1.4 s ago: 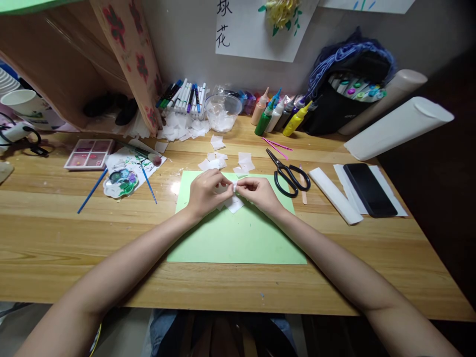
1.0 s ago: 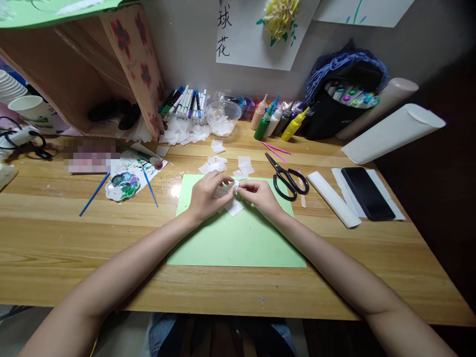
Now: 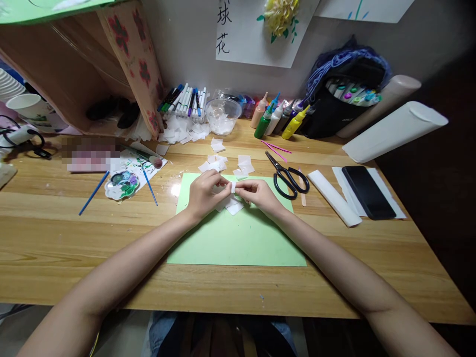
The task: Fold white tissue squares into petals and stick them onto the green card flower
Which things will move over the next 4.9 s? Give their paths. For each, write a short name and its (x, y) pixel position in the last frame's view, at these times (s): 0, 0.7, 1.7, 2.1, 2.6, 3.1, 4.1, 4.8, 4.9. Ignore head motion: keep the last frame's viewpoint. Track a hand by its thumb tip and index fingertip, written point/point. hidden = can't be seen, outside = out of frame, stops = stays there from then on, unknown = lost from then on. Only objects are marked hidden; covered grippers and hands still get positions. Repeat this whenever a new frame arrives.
white tissue square: (234, 187) (236, 187) (236, 186) (237, 184) (240, 174) (238, 173) (234, 175) (235, 181) (235, 182)
thin white tissue layer: hidden hidden hidden hidden (209, 162) (213, 165) (209, 164) (202, 146) (206, 151)
left hand: (230, 184)/(226, 188) (235, 188)/(235, 186) (234, 189)/(237, 184) (233, 187)/(235, 186) (204, 161)/(207, 162) (207, 171)/(212, 175) (209, 173)/(218, 157) (204, 148)/(203, 145) (207, 149)/(202, 150)
right hand: (234, 191)/(230, 191) (236, 188)/(234, 191) (236, 189)/(234, 190) (234, 187)/(236, 192) (245, 173)/(243, 177) (250, 178)/(241, 182) (243, 181)/(237, 179) (239, 179)/(241, 182) (239, 179)/(241, 182)

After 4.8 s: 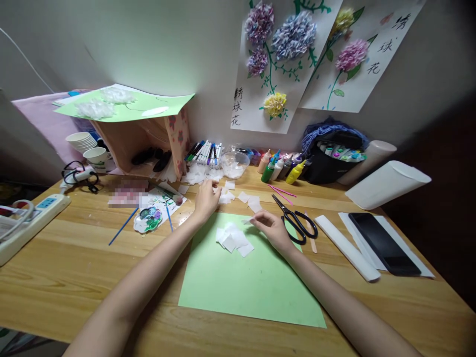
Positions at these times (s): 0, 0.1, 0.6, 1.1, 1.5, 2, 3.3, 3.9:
white tissue square: (247, 222) (246, 223) (246, 220) (251, 191) (229, 156) hidden hidden hidden
thin white tissue layer: (218, 188) (221, 192) (225, 177) (217, 153) hidden hidden hidden hidden
left hand: (220, 190)/(219, 187) (222, 190)/(217, 191) (226, 179)/(222, 182) (217, 162)/(220, 151) (204, 190)/(198, 179) (213, 194)/(210, 184) (240, 227)/(242, 232) (242, 231)/(241, 235)
right hand: (251, 221)/(252, 223) (250, 221)/(252, 223) (252, 219)/(251, 220) (251, 189)/(252, 191) (235, 157)/(231, 150) (259, 208)/(253, 205) (247, 228)/(248, 226) (248, 226)/(250, 223)

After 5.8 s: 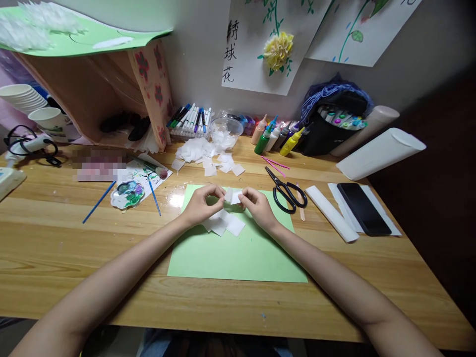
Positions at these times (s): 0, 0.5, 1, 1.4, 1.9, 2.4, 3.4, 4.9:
white tissue square: (237, 197) (232, 190) (229, 203) (231, 201) (230, 201) (230, 202) (231, 199) (233, 172)
left hand: (226, 200)/(222, 203) (219, 196)/(215, 198) (228, 203)/(226, 200) (229, 203)/(228, 202) (228, 203)/(226, 203) (229, 203)/(226, 202) (228, 203)/(228, 197) (205, 175)/(205, 172)
right hand: (238, 195)/(242, 203) (238, 195)/(236, 195) (232, 201)/(231, 207) (234, 198)/(235, 211) (232, 202)/(226, 206) (232, 202)/(228, 208) (232, 201)/(229, 204) (241, 183)/(238, 172)

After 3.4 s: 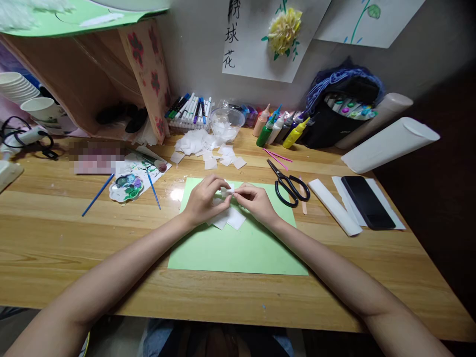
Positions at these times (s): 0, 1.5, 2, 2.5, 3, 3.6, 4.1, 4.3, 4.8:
white tissue square: (231, 192) (234, 164) stops
left hand: (229, 196)/(229, 190) (205, 167)/(205, 165) (213, 179)/(217, 178) (226, 194)/(227, 192) (225, 188)/(223, 190) (228, 192)/(228, 190) stops
right hand: (232, 195)/(230, 197) (241, 176)/(238, 164) (229, 195)/(221, 191) (234, 191)/(233, 193) (231, 198)/(227, 192) (231, 193)/(230, 202) stops

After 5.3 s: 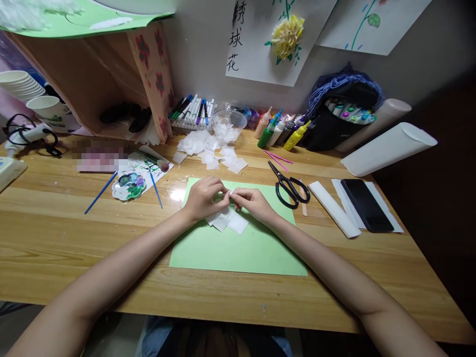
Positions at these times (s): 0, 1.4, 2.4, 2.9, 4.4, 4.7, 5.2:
left hand: (228, 193)/(226, 196) (232, 196)/(232, 192) (207, 169)/(208, 169) (232, 194)/(230, 194) (229, 196)/(227, 197) (227, 194)/(224, 196) (215, 179)/(214, 181)
right hand: (231, 196)/(230, 205) (233, 192)/(233, 196) (234, 193)/(240, 198) (234, 193)/(234, 197) (231, 196)/(231, 200) (231, 196)/(233, 200) (235, 196)/(239, 198)

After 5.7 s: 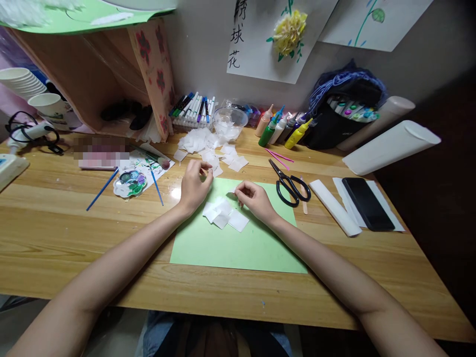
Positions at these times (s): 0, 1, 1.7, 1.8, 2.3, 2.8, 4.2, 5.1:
left hand: (211, 172)/(212, 169) (230, 192)/(227, 195) (232, 192)/(229, 195) (231, 192)/(228, 195) (229, 192)/(226, 194) (224, 181)/(224, 186) (230, 194)/(227, 195) (229, 194)/(227, 196)

